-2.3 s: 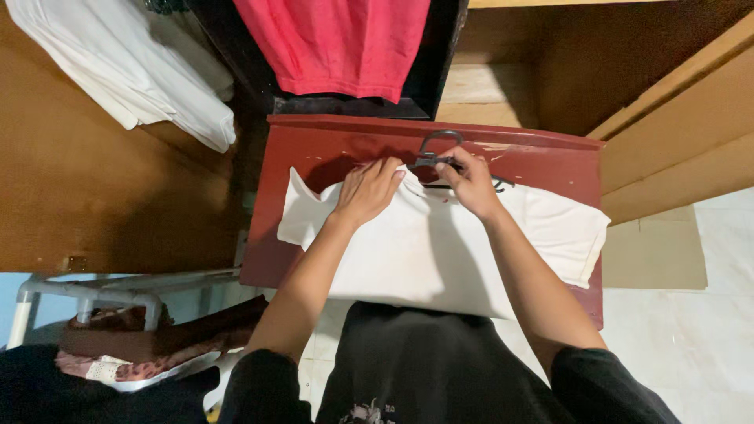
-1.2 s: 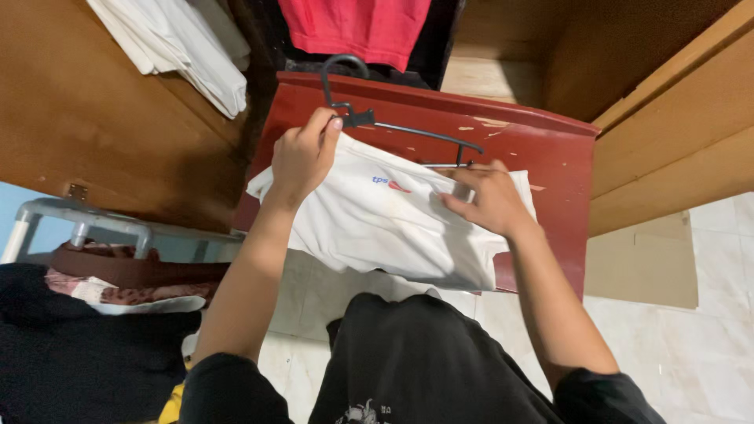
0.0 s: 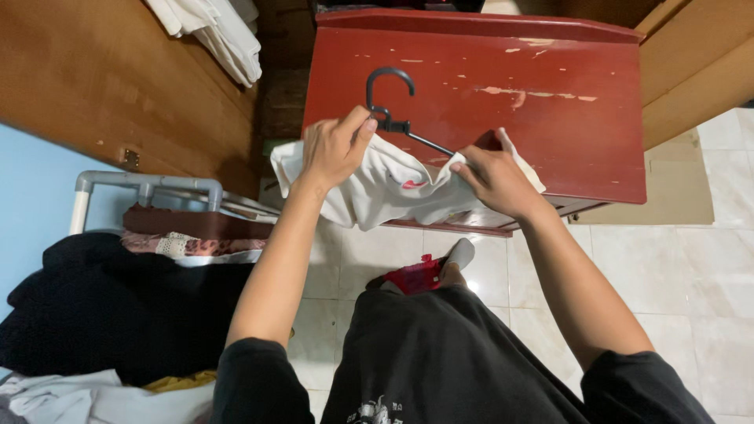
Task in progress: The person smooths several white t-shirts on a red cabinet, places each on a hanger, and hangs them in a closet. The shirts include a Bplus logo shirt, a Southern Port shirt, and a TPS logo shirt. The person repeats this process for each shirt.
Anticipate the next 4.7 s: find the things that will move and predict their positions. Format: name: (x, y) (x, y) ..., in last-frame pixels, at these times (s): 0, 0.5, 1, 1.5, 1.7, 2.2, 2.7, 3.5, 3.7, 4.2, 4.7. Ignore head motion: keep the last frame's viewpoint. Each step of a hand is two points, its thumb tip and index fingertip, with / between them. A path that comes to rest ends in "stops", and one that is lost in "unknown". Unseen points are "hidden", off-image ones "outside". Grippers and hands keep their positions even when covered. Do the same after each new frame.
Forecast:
white t-shirt with Taro 3D print: (386, 191) (355, 152) (404, 239) (473, 249) (467, 252) (487, 266) (476, 261) (449, 296) (414, 283) (335, 278) (281, 211)
black plastic hanger: (395, 126) (381, 99) (408, 151) (402, 144) (423, 145) (453, 161) (420, 167) (420, 170) (421, 153) (364, 140) (283, 79)
left hand: (373, 120)/(368, 122) (423, 156)/(409, 142) (378, 192)/(386, 189) (389, 170)/(376, 168) (406, 173)/(390, 173) (449, 186)/(431, 178) (416, 185)/(402, 186) (361, 230)/(346, 196) (312, 239)/(297, 224) (224, 231)/(207, 227) (236, 187)/(232, 181)
right hand: (454, 166)/(462, 164) (416, 177)/(414, 168) (475, 169)/(484, 139) (567, 166)/(573, 160) (577, 174)/(579, 167) (544, 194)/(544, 187) (569, 192)/(566, 180) (509, 196)/(508, 188) (501, 187)/(498, 180) (436, 191)/(446, 189) (341, 152)/(345, 155)

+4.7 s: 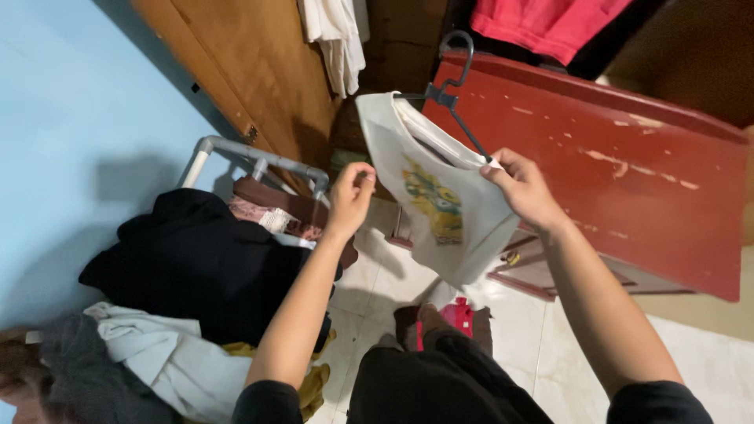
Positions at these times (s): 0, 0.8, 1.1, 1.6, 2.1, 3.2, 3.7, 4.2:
white t-shirt with Taro 3D print: (438, 203) (385, 103) (380, 65) (358, 56) (352, 74) (354, 45) (363, 68) (363, 68)
black plastic hanger: (442, 97) outside outside outside outside outside hidden hidden
left hand: (373, 175)/(371, 169) (351, 86)/(349, 81) (324, 13)/(323, 5) outside (313, 21)/(307, 15) (331, 83)/(328, 85) (347, 148)/(345, 151) (355, 209)/(350, 206)
right hand: (486, 169)/(486, 173) (402, 39)/(400, 33) outside outside outside (344, 98)/(342, 89) (379, 132)/(376, 132) (395, 181)/(393, 182)

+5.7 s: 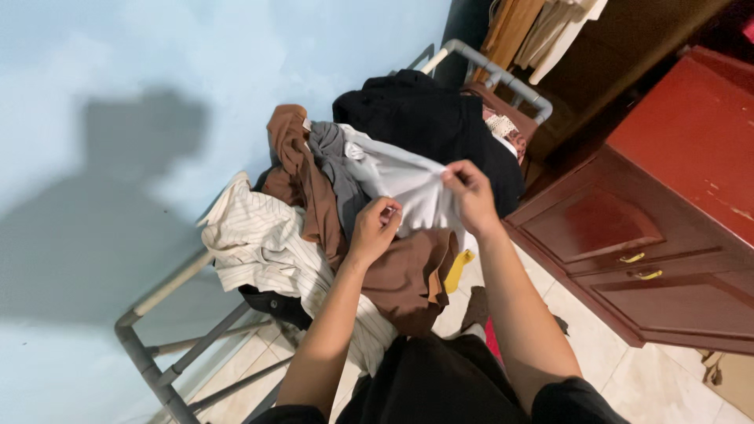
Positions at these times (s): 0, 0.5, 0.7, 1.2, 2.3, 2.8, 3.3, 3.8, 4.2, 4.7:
plain white t-shirt: (406, 183) (446, 232) (479, 233) (686, 367) (682, 308) (681, 307) (730, 298) outside outside outside
left hand: (400, 211)/(398, 208) (431, 200)/(429, 182) (495, 235)/(504, 216) (582, 320)/(585, 316) (680, 286)/(690, 283) (669, 235)/(677, 218) outside outside outside (723, 205)/(709, 194)
right hand: (441, 171)/(442, 169) (549, 268)/(528, 260) (570, 293)/(546, 281) (732, 373)/(738, 336) (644, 319)/(660, 306) (684, 291)/(707, 302) (662, 302)/(689, 280) outside outside outside

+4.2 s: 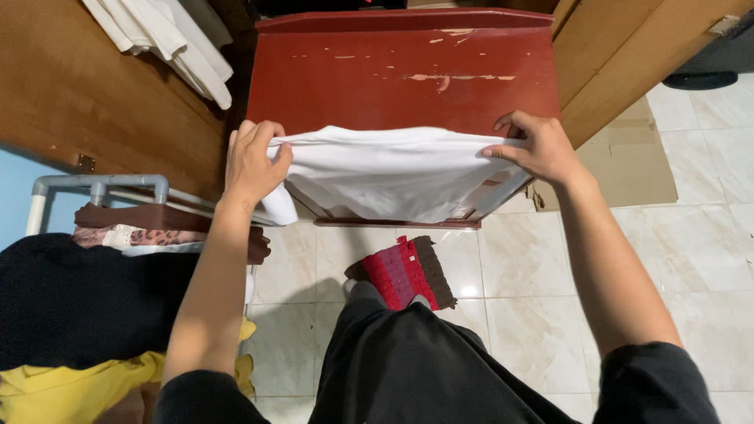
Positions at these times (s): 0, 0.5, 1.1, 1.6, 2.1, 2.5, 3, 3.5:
plain white t-shirt: (386, 173) (399, 195) (391, 141) (385, 123) (388, 144) (376, 140) (384, 129) (381, 128)
left hand: (286, 147)/(281, 140) (301, 167)/(289, 166) (291, 86)/(278, 90) (308, 47)/(297, 49) (359, 74)/(362, 62) (439, 86)/(443, 68) (450, 91)/(456, 70) (445, 91)/(451, 72)
right hand: (489, 149)/(504, 133) (509, 152)/(513, 150) (509, 82)/(518, 77) (472, 50)/(482, 49) (479, 84)/(490, 84) (484, 94)/(494, 90) (535, 80)/(538, 80) (567, 73)/(574, 64)

